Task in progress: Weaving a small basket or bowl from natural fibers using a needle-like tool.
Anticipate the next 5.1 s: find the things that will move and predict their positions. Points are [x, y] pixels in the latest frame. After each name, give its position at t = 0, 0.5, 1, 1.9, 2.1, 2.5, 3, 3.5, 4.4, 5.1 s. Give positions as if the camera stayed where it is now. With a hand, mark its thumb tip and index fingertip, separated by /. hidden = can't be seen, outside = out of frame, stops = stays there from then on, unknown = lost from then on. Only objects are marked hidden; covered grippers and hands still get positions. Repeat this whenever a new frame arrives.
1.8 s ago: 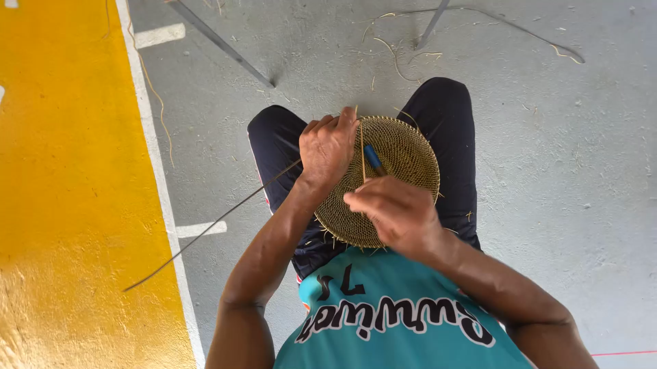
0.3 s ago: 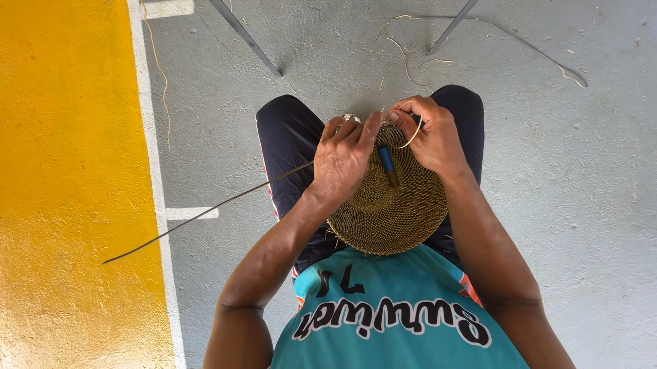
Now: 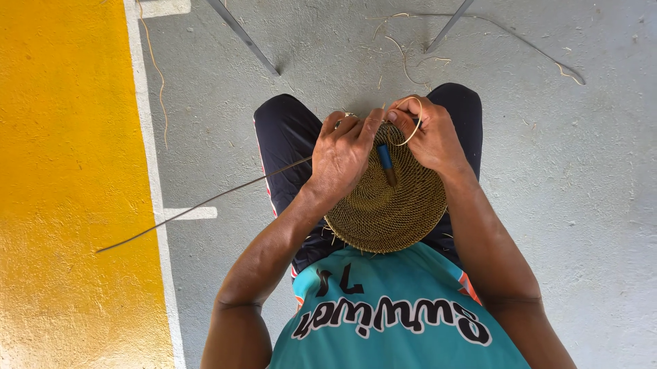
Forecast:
round woven basket: [385, 187] [381, 184] [377, 178] [380, 164] [382, 163] [385, 165] [385, 167] [388, 167] stops
blue-handled awl: [387, 165] [387, 165] [387, 165] [388, 176] [390, 170] [380, 147] [368, 150] [369, 147] [364, 140] [361, 145]
pale weaving fiber strand: [420, 119] [414, 124] [449, 115] [411, 83] stops
long dark core reed: [205, 202] [195, 186] [189, 194] [210, 228] [215, 229] [215, 222] [216, 226] [217, 219] [218, 240] [216, 230]
left hand: [366, 134]/[376, 108] [371, 133]/[380, 106] [352, 126]/[359, 114] [343, 117]/[345, 103] [343, 115]/[343, 104] [353, 118]/[346, 105] [356, 118]/[345, 106] [355, 120]/[350, 112] [343, 131]/[343, 118] [348, 121]/[342, 122]
right hand: [389, 115]/[389, 115] [389, 117]/[390, 119] [486, 90]/[483, 87] [377, 192]/[371, 160] [378, 187]/[372, 149] [374, 147]/[375, 127] [369, 140]/[366, 124] [367, 139]/[370, 118] [362, 136]/[361, 118] [358, 139]/[358, 120]

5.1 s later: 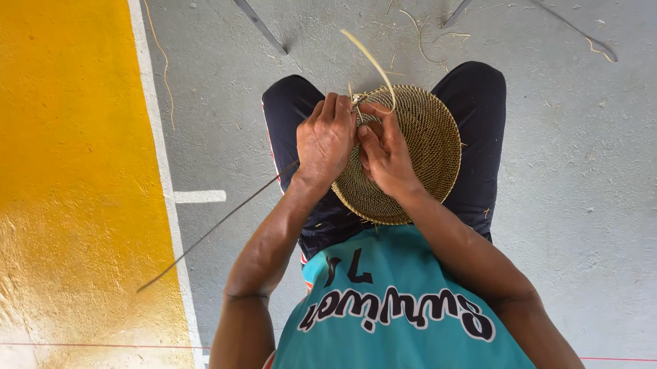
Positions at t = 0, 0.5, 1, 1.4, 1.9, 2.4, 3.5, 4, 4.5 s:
round woven basket: [395, 155] [395, 155] [394, 154] [394, 155] [395, 155] [387, 176] stops
blue-handled awl: [364, 135] [363, 137] [360, 138] [359, 138] [379, 161] [373, 185] stops
pale weaving fiber strand: [382, 71] [382, 71] [382, 71] [382, 71] [382, 71] [382, 71] [470, 94] [417, 124] [436, 114]
long dark core reed: [218, 224] [223, 227] [225, 226] [224, 225] [207, 194] [185, 130] [192, 140] stops
left hand: [351, 110]/[344, 111] [350, 114]/[340, 109] [347, 116]/[341, 106] [346, 116]/[340, 108] [363, 106]/[355, 93] [391, 114]/[391, 103] [386, 110]/[375, 107] [377, 113]/[380, 106] [380, 111]/[375, 106]
right hand: [362, 129]/[362, 108] [360, 136]/[358, 111] [358, 139]/[354, 113] [355, 138]/[355, 113] [376, 171]/[374, 138] [415, 123]/[421, 113] [462, 84]/[467, 79] [422, 83]/[424, 74] [423, 90]/[426, 85]

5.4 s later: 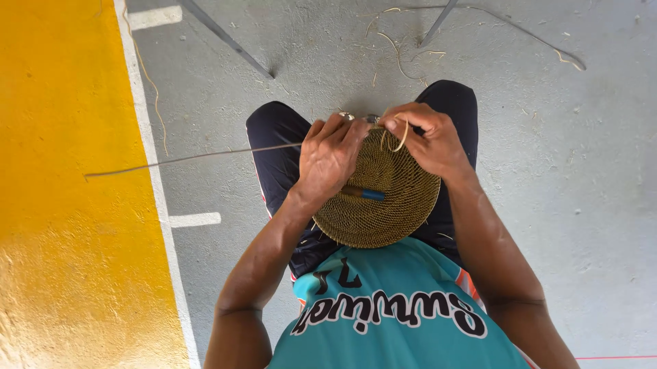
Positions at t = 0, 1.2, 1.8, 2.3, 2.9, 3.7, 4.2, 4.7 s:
pale weaving fiber strand: [403, 137] [386, 106] [381, 154] [392, 123] [386, 126] [374, 111] [361, 159] [358, 132]
long dark core reed: [193, 157] [186, 176] [195, 181] [195, 178] [195, 178] [196, 181] [209, 206] [198, 194]
left hand: [363, 134]/[364, 124] [364, 129]/[354, 127] [357, 131]/[357, 123] [354, 133]/[362, 118] [355, 131]/[360, 116] [353, 127]/[353, 119] [355, 125]/[349, 130] [346, 138]/[359, 115]
right hand: [392, 121]/[388, 119] [376, 142]/[375, 142] [406, 111]/[404, 104] [382, 102]/[385, 97] [377, 109]/[380, 106] [368, 134]/[369, 123] [366, 193]/[365, 190] [364, 106]/[363, 98]

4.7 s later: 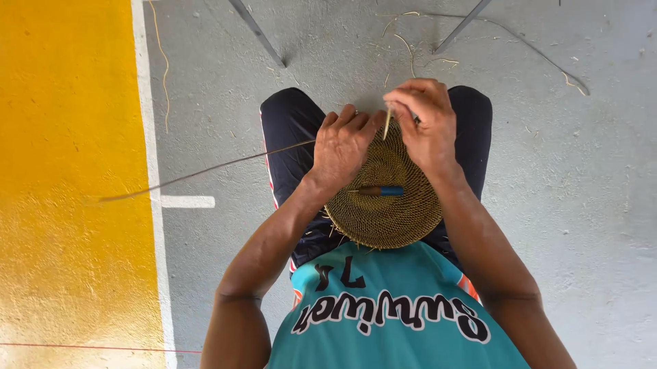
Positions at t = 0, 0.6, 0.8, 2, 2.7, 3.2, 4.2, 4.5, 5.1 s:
pale weaving fiber strand: [387, 123] [406, 117] [398, 120] [382, 96] [387, 145] [417, 143] [421, 140] [403, 139] [390, 153]
long dark core reed: [207, 170] [205, 169] [204, 170] [216, 166] [201, 141] [196, 149] [201, 145] [208, 138] [212, 141]
left hand: [362, 133]/[379, 111] [365, 124]/[369, 109] [365, 126]/[369, 109] [370, 128]/[382, 111] [363, 119]/[378, 110] [385, 141]/[394, 125] [387, 137]/[393, 124] [381, 131]/[385, 119] [383, 128]/[380, 124]
right hand: [389, 101]/[391, 93] [395, 97]/[399, 94] [390, 104]/[391, 100] [385, 136]/[387, 129] [402, 166]/[402, 162] [412, 124]/[416, 113] [408, 128]/[402, 129] [402, 144]/[406, 116] [382, 188]/[378, 193]

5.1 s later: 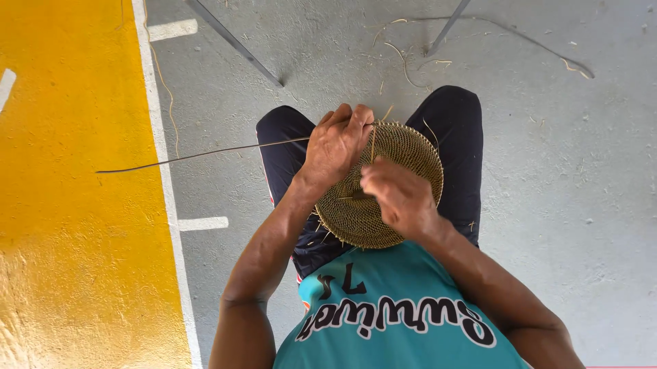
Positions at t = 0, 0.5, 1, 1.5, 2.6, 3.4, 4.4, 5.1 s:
pale weaving fiber strand: [374, 146] [372, 156] [372, 156] [372, 156] [424, 104] [402, 125] [399, 124] [389, 182]
long dark core reed: [203, 154] [209, 125] [191, 137] [188, 155] [199, 178] [201, 191] [196, 185] [186, 173]
left hand: [368, 122]/[363, 118] [379, 119]/[379, 106] [365, 138]/[349, 122] [366, 137]/[345, 126] [360, 130]/[360, 120] [364, 140]/[365, 122] [363, 136]/[364, 124] [360, 131]/[355, 125]
right hand: [372, 181]/[368, 186] [547, 156]/[557, 144] [393, 130]/[403, 125] [391, 134]/[401, 129] [401, 121]/[404, 117] [395, 114]/[394, 110] [385, 119]/[384, 119] [353, 201]/[362, 186]

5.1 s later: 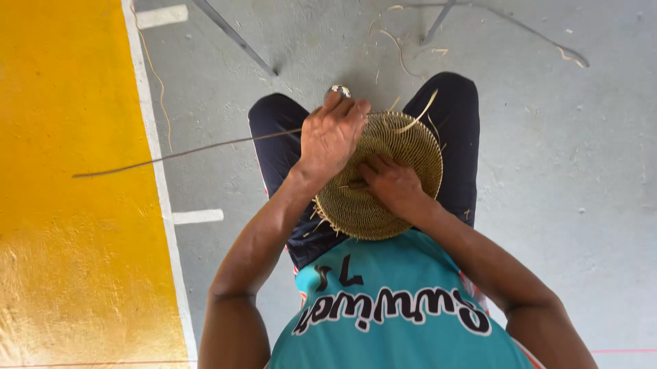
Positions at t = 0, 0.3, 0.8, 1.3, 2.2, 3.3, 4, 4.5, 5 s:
blue-handled awl: [362, 184] [434, 160] [441, 129] [443, 125] [439, 113] [422, 115] [408, 111] [416, 187] [375, 192]
pale weaving fiber strand: [419, 117] [419, 117] [419, 117] [419, 117] [419, 117] [419, 117] [419, 117] [419, 117] [438, 115]
long dark core reed: [189, 152] [177, 134] [205, 127] [205, 122] [203, 120] [200, 119] [198, 116] [206, 117] [194, 131]
left hand: [364, 116]/[360, 111] [356, 123]/[366, 110] [378, 146]/[382, 132] [381, 148]/[386, 131] [383, 145]/[387, 129] [381, 142]/[384, 125] [380, 137]/[385, 121] [384, 120]/[380, 113] [376, 131]/[383, 121]
right hand: [354, 189]/[363, 175] [432, 170]/[412, 137] [426, 140]/[413, 126] [433, 143]/[414, 129] [423, 136]/[403, 130] [422, 129]/[397, 121] [416, 125]/[403, 123] [403, 200]/[400, 181] [410, 117]/[407, 117]

